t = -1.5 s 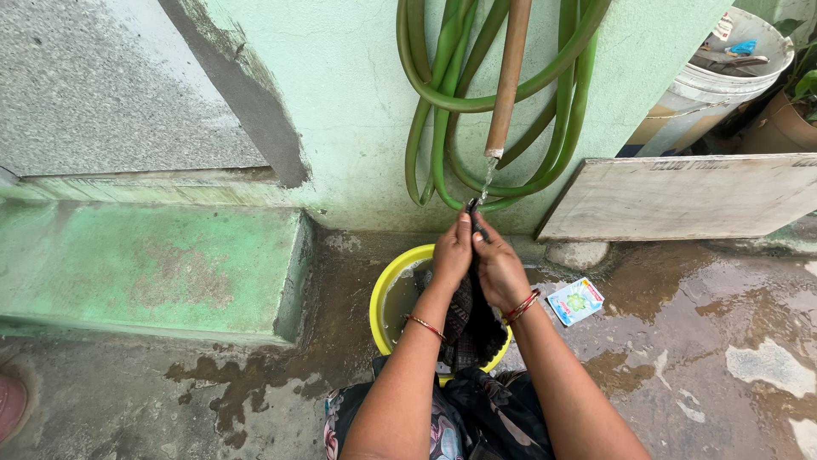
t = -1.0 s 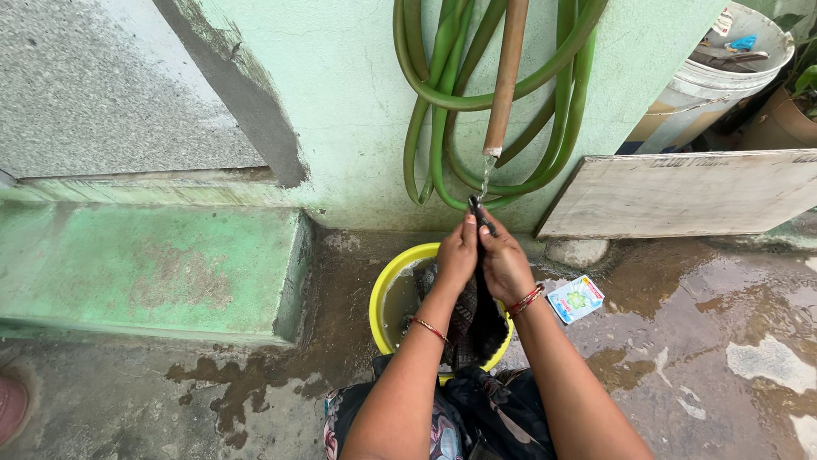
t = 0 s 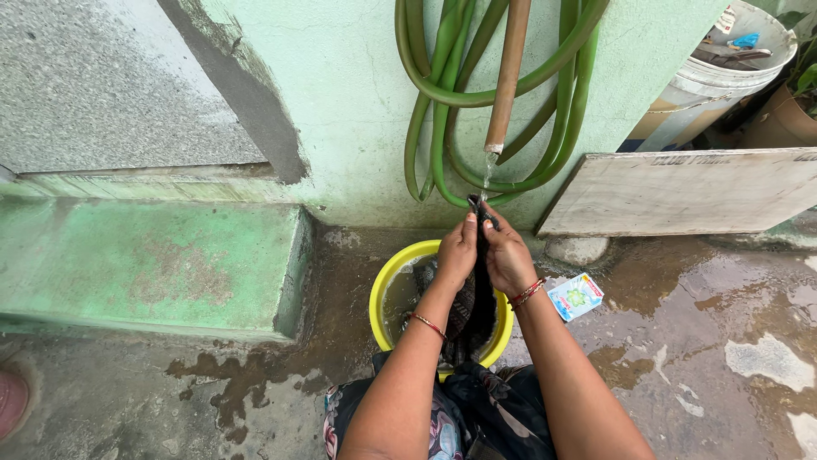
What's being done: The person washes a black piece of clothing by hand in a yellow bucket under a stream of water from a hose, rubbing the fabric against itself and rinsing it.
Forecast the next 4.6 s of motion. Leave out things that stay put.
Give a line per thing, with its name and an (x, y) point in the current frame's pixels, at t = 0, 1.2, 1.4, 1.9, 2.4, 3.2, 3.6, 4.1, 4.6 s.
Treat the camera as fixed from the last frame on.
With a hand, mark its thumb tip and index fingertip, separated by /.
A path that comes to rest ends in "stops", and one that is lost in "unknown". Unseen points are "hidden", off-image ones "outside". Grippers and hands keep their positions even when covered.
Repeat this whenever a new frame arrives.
black patterned garment: (476, 302) (454, 302) (474, 304) (476, 302) (473, 304) (477, 289) (475, 286) (477, 281) (479, 277)
left hand: (475, 217)/(481, 217) (439, 205)/(449, 198) (472, 217)/(479, 217) (478, 219)/(486, 218) (467, 215)/(480, 222) (491, 240)/(461, 223) (477, 274)/(449, 242) (461, 225)/(458, 237) (464, 223)/(467, 225)
right hand: (486, 218)/(479, 198) (457, 249)/(451, 225) (483, 226)/(478, 205) (491, 221)/(486, 202) (482, 227)/(481, 207) (486, 227)/(493, 212) (497, 217)/(507, 202) (489, 214)/(504, 218) (514, 204)/(507, 217)

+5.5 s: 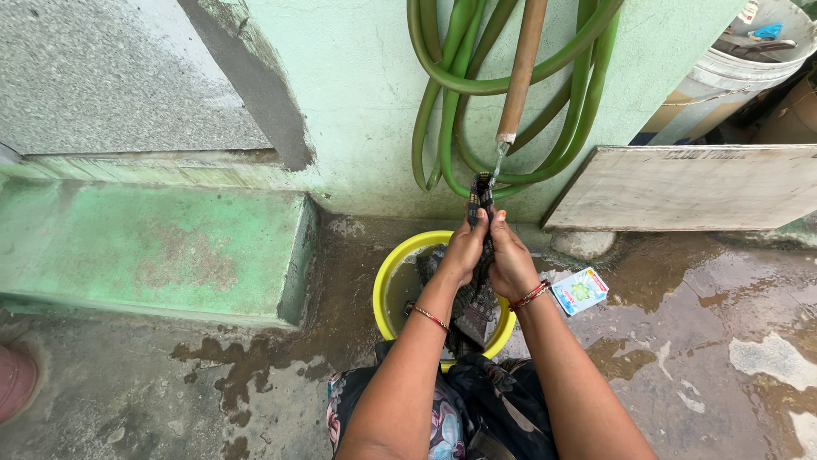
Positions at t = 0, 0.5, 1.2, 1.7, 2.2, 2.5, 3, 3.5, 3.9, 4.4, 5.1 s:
left hand: (482, 212)/(493, 210) (450, 203)/(466, 201) (482, 212)/(490, 202) (473, 210)/(479, 200) (476, 210)/(488, 199) (489, 217)/(497, 206) (468, 208)/(483, 199) (464, 204)/(481, 198) (466, 205)/(482, 198) (467, 206)/(483, 202) (460, 204)/(479, 200)
right hand: (500, 216)/(478, 209) (464, 246)/(463, 206) (497, 211)/(477, 199) (493, 207)/(465, 207) (499, 210)/(475, 198) (513, 208)/(498, 188) (496, 213)/(471, 197) (488, 218)/(469, 199) (494, 219)/(472, 202) (493, 218)/(478, 198) (489, 219)/(464, 205)

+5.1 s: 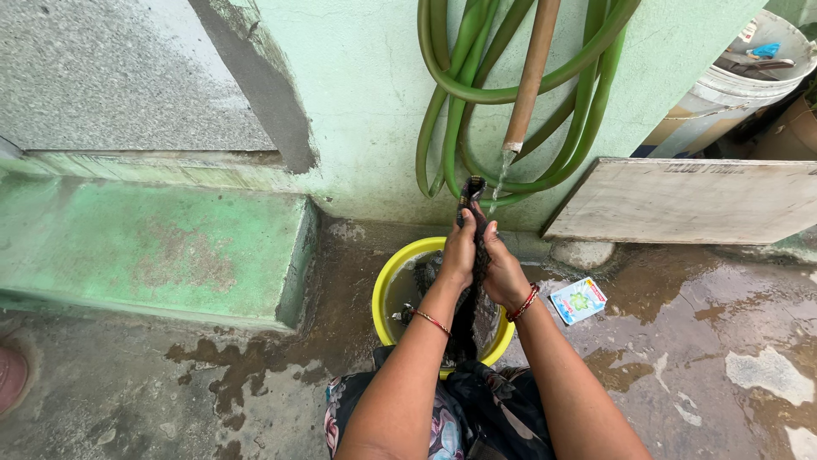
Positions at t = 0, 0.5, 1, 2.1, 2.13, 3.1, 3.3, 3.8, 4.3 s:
left hand: (463, 210)/(481, 207) (461, 210)/(474, 205) (461, 210)/(477, 207) (467, 211)/(481, 207) (468, 213)/(481, 208) (469, 212)/(479, 208) (476, 219)/(485, 213) (466, 215)/(477, 209) (501, 238)/(503, 224)
right hand: (492, 226)/(467, 211) (490, 228)/(461, 218) (492, 228)/(465, 218) (495, 227)/(468, 215) (497, 226)/(469, 216) (495, 226)/(469, 218) (495, 224)/(471, 213) (487, 226)/(465, 212) (504, 220)/(495, 210)

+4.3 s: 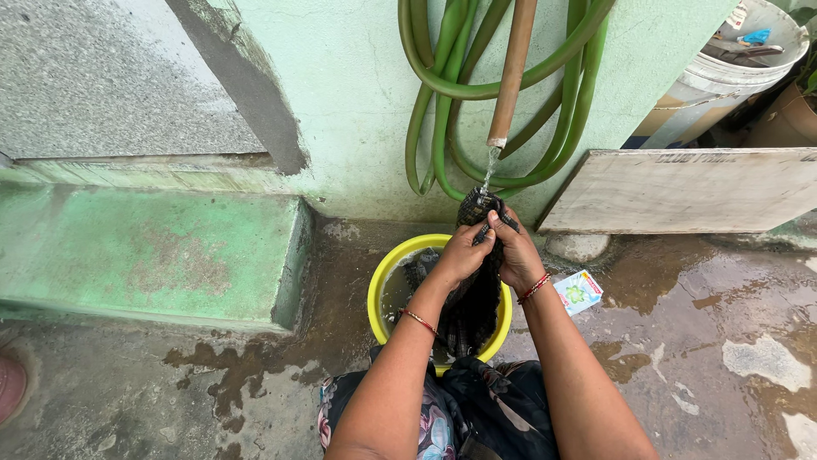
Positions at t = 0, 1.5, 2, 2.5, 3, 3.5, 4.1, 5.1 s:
black patterned garment: (480, 284) (474, 258) (459, 279) (461, 287) (463, 287) (464, 288) (467, 282) (462, 280)
left hand: (494, 233)/(496, 219) (439, 210)/(469, 205) (446, 204)/(466, 190) (455, 205)/(469, 193) (459, 206)/(458, 191) (455, 208)/(457, 192) (454, 206)/(454, 190) (454, 205)/(470, 193)
right hand: (496, 215)/(487, 205) (536, 192)/(509, 184) (485, 223)/(462, 206) (487, 222)/(465, 203) (491, 222)/(468, 203) (489, 222)/(465, 205) (489, 220)/(459, 206) (490, 220)/(466, 202)

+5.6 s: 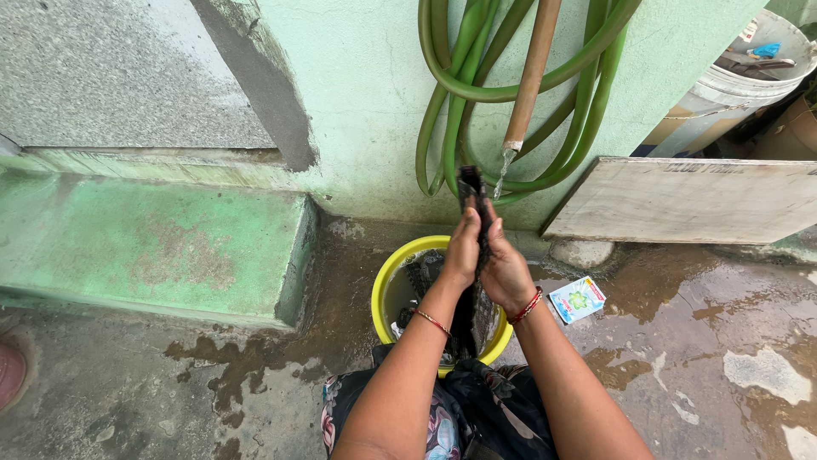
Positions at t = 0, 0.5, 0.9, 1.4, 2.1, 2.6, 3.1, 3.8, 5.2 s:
black patterned garment: (475, 289) (477, 292) (472, 239) (463, 245) (467, 254) (464, 251) (466, 248) (482, 283) (472, 295)
left hand: (473, 210)/(489, 198) (474, 214)/(485, 199) (502, 229)/(499, 214) (492, 226)/(492, 212) (502, 226)/(496, 211) (504, 230)/(493, 214) (510, 232)/(496, 210) (486, 221)/(491, 207) (469, 217)/(462, 202)
right hand: (504, 222)/(485, 201) (502, 221)/(487, 201) (522, 205)/(501, 189) (517, 213)/(498, 198) (515, 210)/(503, 192) (519, 208)/(496, 193) (523, 206)/(492, 200) (520, 216)/(496, 199) (487, 225)/(471, 206)

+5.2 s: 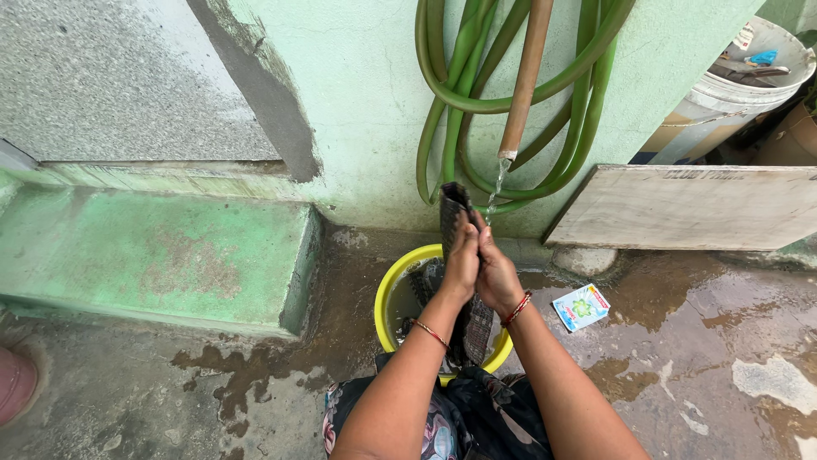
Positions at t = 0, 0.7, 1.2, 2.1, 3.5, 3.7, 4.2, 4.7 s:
black patterned garment: (472, 302) (464, 256) (463, 256) (472, 300) (486, 305) (467, 297) (473, 296) (485, 298)
left hand: (468, 225)/(462, 210) (497, 235)/(494, 220) (500, 237)/(489, 219) (469, 220)/(462, 203) (491, 230)/(494, 216) (460, 218)/(465, 204) (465, 219)/(473, 204) (482, 227)/(487, 209)
right hand: (485, 232)/(470, 214) (518, 216)/(496, 203) (516, 219)/(493, 205) (493, 231)/(470, 215) (508, 224)/(490, 213) (486, 234)/(469, 218) (494, 232)/(478, 215) (512, 225)/(489, 210)

